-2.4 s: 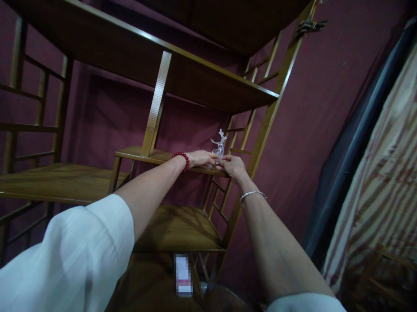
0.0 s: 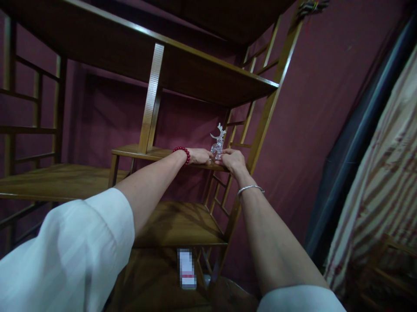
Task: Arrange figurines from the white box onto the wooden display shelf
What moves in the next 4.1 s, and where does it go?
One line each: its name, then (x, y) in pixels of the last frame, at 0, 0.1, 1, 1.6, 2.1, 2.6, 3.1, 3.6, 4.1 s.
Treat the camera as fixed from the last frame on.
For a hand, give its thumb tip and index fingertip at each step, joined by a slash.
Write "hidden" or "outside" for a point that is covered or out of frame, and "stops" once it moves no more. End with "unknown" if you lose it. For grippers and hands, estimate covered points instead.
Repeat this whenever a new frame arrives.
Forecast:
right hand: (219, 158)/(218, 153) (219, 158)/(218, 153) (219, 197)/(218, 186) outside/(118, 305) outside outside outside outside outside

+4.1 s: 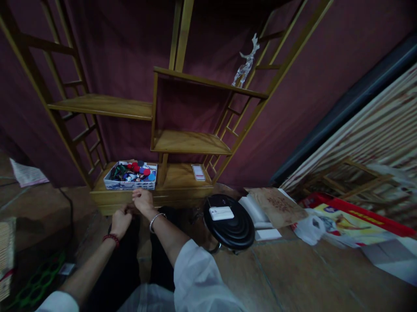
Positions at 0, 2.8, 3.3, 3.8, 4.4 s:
dark green figurine: hidden (126, 164) (127, 166) (135, 162) (143, 171)
left hand: (130, 211)/(136, 207) (130, 167)/(124, 166) (127, 169)/(123, 168) (134, 167)/(133, 164) (145, 177)/(144, 175)

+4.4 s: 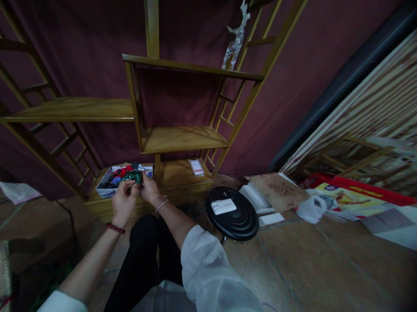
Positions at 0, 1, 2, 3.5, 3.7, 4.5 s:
dark green figurine: (133, 178) (136, 201) (138, 198) (148, 187) (151, 189) (156, 192)
left hand: (136, 185)/(134, 182) (116, 216)/(115, 206) (138, 208)/(137, 198) (145, 194)/(142, 186) (144, 195)/(143, 189) (153, 194)/(152, 191)
right hand: (139, 186)/(138, 171) (138, 211)/(142, 199) (139, 210)/(139, 198) (158, 185)/(157, 180) (158, 187)/(156, 182) (162, 188)/(161, 186)

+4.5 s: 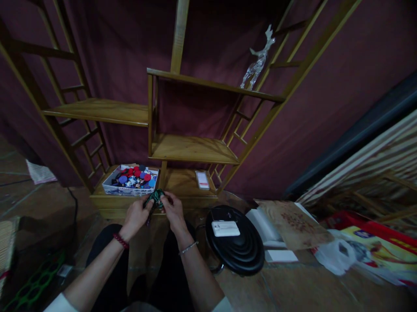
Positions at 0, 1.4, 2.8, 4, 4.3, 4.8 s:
dark green figurine: (156, 198) (151, 197) (142, 197) (148, 194) (147, 196) (146, 198)
left hand: (152, 200)/(152, 196) (146, 196)/(147, 197) (135, 200)/(135, 198) unknown
right hand: (162, 195)/(161, 193) (157, 207)/(156, 194) (148, 211)/(147, 205) (152, 209)/(151, 202) (160, 203)/(157, 197) (152, 201)/(152, 203)

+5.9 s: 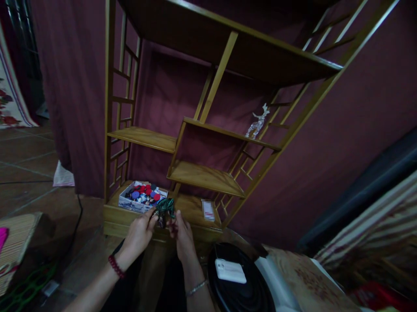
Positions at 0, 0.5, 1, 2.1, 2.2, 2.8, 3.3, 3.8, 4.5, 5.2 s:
dark green figurine: (166, 209) (166, 196) (166, 195) (180, 189) (181, 189) (188, 187) (192, 184) (191, 189) (188, 196) (192, 181)
left hand: (156, 215)/(157, 207) (161, 203)/(161, 198) (161, 202)/(160, 198) (176, 195)/(175, 190) (177, 195)/(176, 190) (183, 193)/(183, 188) (184, 194)/(184, 188) (184, 201)/(182, 194) (182, 209)/(179, 201) (186, 193)/(182, 186)
right hand: (179, 210)/(171, 217) (171, 209)/(169, 203) (169, 207)/(166, 203) (184, 203)/(180, 202) (186, 202)/(181, 202) (192, 200)/(187, 199) (196, 198)/(193, 193) (195, 205)/(192, 200) (192, 214)/(188, 207) (196, 198)/(194, 191)

